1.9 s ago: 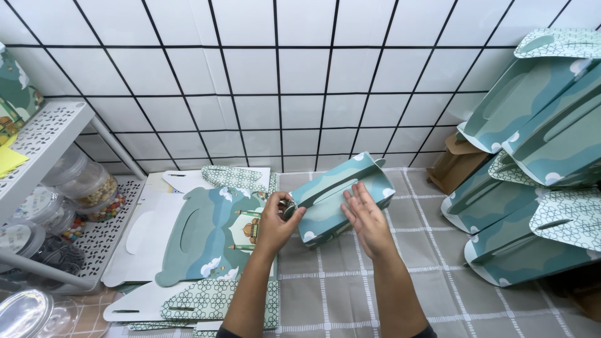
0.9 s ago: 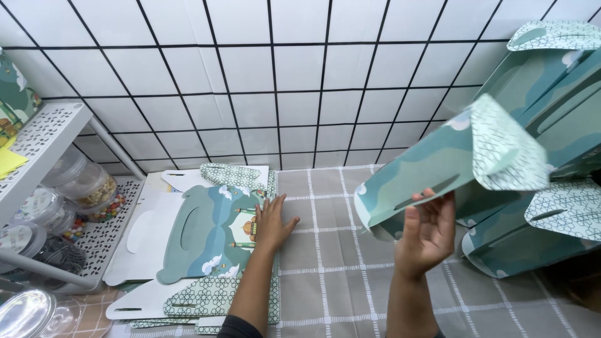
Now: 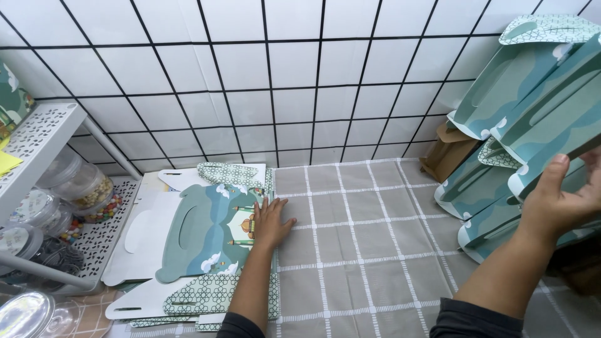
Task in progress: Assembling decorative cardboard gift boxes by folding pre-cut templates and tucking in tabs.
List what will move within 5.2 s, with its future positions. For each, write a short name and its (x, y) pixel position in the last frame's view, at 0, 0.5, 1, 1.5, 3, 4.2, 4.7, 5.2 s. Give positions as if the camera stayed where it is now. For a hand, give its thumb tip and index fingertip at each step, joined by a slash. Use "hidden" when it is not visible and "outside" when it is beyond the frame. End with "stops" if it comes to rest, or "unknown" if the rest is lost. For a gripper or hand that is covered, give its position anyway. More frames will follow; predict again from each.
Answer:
assembled teal gift box: (573, 155) (590, 164) (589, 172) (584, 172) (544, 181) stops
left hand: (294, 220)/(285, 200) (294, 219)/(286, 200) (294, 220)/(286, 202) (294, 221)/(286, 203) (270, 214)/(244, 196) (266, 203)/(238, 188) (263, 203)/(239, 189) (260, 204)/(237, 190)
right hand: (566, 159)/(589, 144) outside/(590, 162) (557, 170)/(598, 165) (565, 177)/(598, 171) (301, 206)/(306, 185) (329, 209)/(341, 196) stops

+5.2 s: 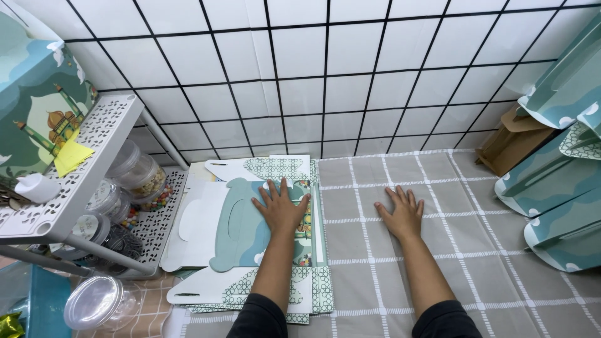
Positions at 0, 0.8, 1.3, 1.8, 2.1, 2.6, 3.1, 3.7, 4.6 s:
left hand: (307, 195)/(283, 181) (305, 195)/(283, 181) (303, 195)/(283, 181) (308, 204)/(289, 184) (307, 205)/(289, 185) (293, 190)/(289, 180) (271, 182)/(271, 175) (264, 183)/(267, 181) (252, 180)/(245, 182)

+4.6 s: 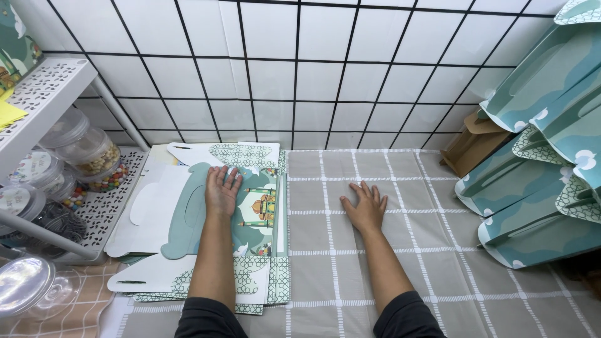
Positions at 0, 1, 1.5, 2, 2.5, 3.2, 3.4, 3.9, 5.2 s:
left hand: (215, 166)/(210, 168) (219, 162)/(236, 158) (267, 179)/(269, 183) (312, 221)/(303, 203) (316, 226)/(305, 201) (307, 216)/(302, 202) (308, 216)/(304, 204) (311, 219)/(306, 205) (311, 219)/(308, 207)
right hand: (343, 199)/(351, 186) (342, 198)/(349, 185) (341, 199)/(347, 186) (340, 198)/(346, 185) (341, 199)/(346, 186) (338, 200)/(347, 185) (335, 202)/(345, 188) (335, 210)/(336, 202) (328, 216)/(327, 208)

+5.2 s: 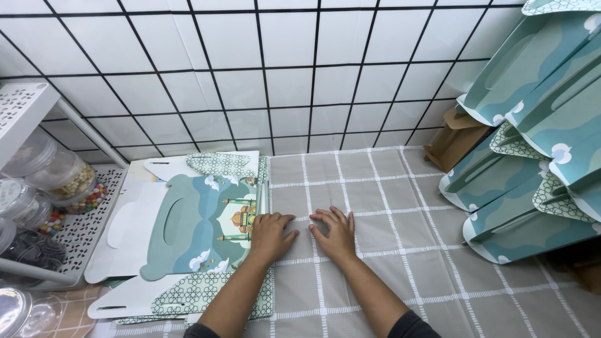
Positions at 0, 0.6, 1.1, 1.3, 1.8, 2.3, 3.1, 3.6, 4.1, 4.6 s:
left hand: (294, 231)/(291, 219) (294, 232)/(292, 219) (294, 232)/(291, 219) (294, 233)/(291, 220) (295, 234)/(290, 220) (294, 235)/(293, 222) (295, 235)/(293, 222) (298, 223)/(294, 202) outside outside/(334, 337)
right hand: (311, 227)/(310, 219) (310, 227)/(310, 220) (309, 228)/(309, 220) (309, 229)/(309, 220) (304, 238)/(302, 228) stops

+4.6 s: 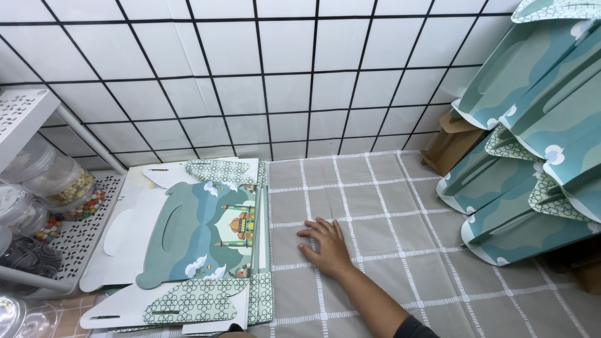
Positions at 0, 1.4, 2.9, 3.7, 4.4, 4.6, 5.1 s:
left hand: outside (258, 197)/(241, 181) (254, 197)/(238, 180) (255, 197)/(236, 181) (203, 192)/(168, 194) (202, 193)/(166, 192) (195, 191)/(180, 188)
right hand: (300, 246)/(298, 237) (302, 220)/(302, 212) (290, 226)/(304, 198) (294, 222)/(304, 199) stops

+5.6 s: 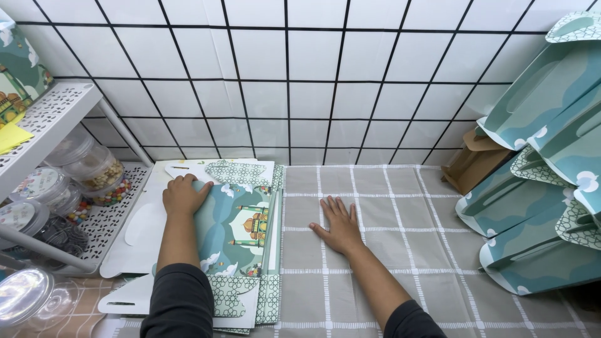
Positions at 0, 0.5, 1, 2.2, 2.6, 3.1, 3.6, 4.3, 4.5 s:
flat teal and white box template: (210, 231) (210, 229) (211, 229) (239, 237) (241, 237) (244, 237) stops
left hand: (209, 181)/(194, 181) (208, 175)/(197, 181) (198, 176)/(182, 181) (266, 185)/(252, 170) (271, 176)/(256, 164) (271, 175)/(254, 163) (270, 172)/(256, 157) (264, 171)/(250, 154) (263, 170)/(250, 152)

